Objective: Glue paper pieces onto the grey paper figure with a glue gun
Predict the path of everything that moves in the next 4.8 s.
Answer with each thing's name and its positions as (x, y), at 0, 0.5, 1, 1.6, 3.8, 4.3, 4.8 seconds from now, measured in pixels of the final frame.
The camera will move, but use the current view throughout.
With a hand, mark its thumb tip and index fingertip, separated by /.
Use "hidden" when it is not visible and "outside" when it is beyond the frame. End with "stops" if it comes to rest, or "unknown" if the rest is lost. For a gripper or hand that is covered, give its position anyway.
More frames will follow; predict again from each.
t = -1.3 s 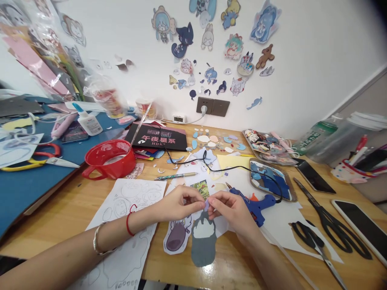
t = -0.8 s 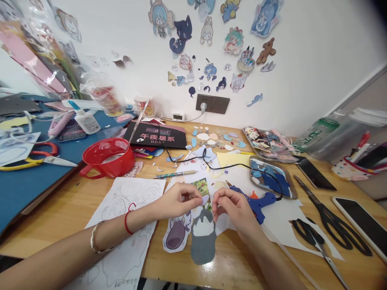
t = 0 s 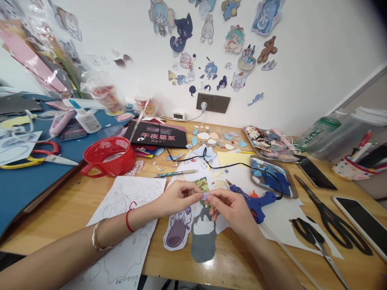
small lilac paper piece: (206, 196) (206, 197) (205, 198) (241, 148) (232, 134) (234, 134) hidden
left hand: (205, 195)/(201, 201) (205, 199)/(201, 205) (202, 197)/(199, 204) (170, 157)/(172, 169) unknown
right hand: (207, 196)/(203, 198) (207, 195)/(205, 202) (204, 197)/(204, 202) (244, 147)/(244, 151) (232, 135)/(233, 134) (231, 134)/(232, 133) (223, 147)/(221, 154)

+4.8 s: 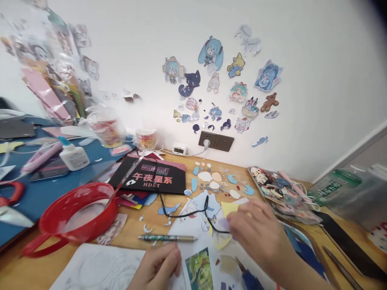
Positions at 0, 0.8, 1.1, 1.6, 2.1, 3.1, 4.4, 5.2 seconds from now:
left hand: (184, 250)/(181, 284) outside outside outside outside unknown
right hand: (233, 219)/(230, 225) outside outside outside outside outside outside outside

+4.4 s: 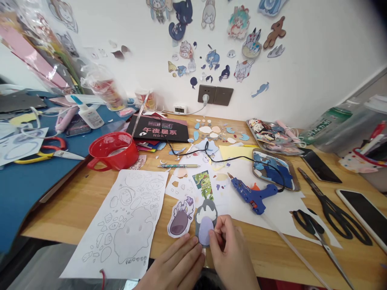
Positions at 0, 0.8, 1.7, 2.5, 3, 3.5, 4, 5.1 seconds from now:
lilac paper oval: (206, 231) (210, 223) (192, 210) hidden hidden hidden (208, 227) (208, 231)
blue hot glue gun: (252, 196) (252, 196) (283, 201) (337, 201) (344, 234) (286, 232) (265, 223) (247, 215)
left hand: (194, 266)/(205, 257) (203, 223)/(203, 229) (190, 214)/(185, 223) (276, 259)/(294, 239) unknown
right hand: (213, 230)/(215, 234) (263, 224)/(255, 206) (266, 203)/(262, 196) (321, 195)/(299, 199) (302, 224)/(296, 217) (272, 239)/(270, 232) (251, 226)/(254, 223) (233, 215)/(243, 214)

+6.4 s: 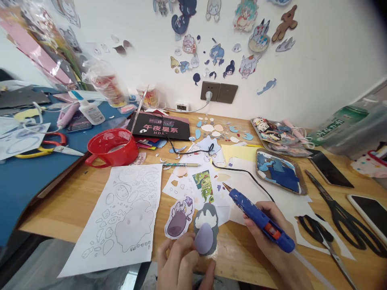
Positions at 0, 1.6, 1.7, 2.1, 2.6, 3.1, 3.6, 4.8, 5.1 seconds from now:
blue hot glue gun: (261, 219) (264, 220) (263, 220) (263, 220) (263, 221) (265, 223) (263, 222) (276, 219) (265, 224)
right hand: (244, 214)/(254, 214) (247, 214)/(257, 213) (247, 214)/(256, 213) (247, 217)/(256, 214) (246, 216)/(255, 215) (248, 217)/(256, 215) (247, 216)/(255, 214) (263, 220)/(258, 221) (254, 229)/(253, 229)

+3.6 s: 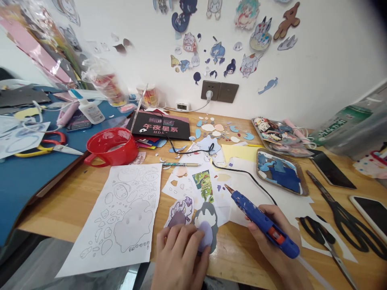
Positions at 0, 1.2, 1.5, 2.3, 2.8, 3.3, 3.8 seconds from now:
lilac paper oval: (206, 235) (205, 234) (205, 233) (200, 230) stops
blue hot glue gun: (264, 223) (277, 220) (265, 225) (248, 231) (243, 230) (249, 231) (262, 230)
left hand: (206, 244)/(206, 236) (208, 241)/(207, 242) (206, 242)/(206, 243) (196, 240)/(200, 245) stops
right hand: (247, 217)/(256, 215) (264, 221)/(258, 222) (254, 230)/(253, 230) (239, 236)/(251, 241) (234, 233)/(250, 241) (243, 241)/(252, 241) (267, 230)/(269, 242)

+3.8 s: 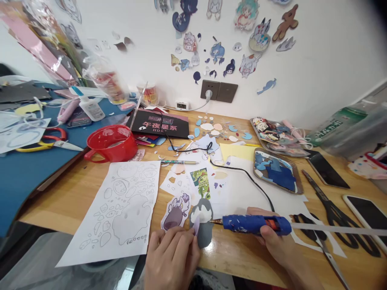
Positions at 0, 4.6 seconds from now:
lilac paper oval: (196, 226) (202, 252)
blue hot glue gun: (255, 225) (261, 252)
left hand: (192, 236)/(196, 240) outside/(268, 224)
right hand: (260, 224)/(262, 237) (253, 248)/(253, 225)

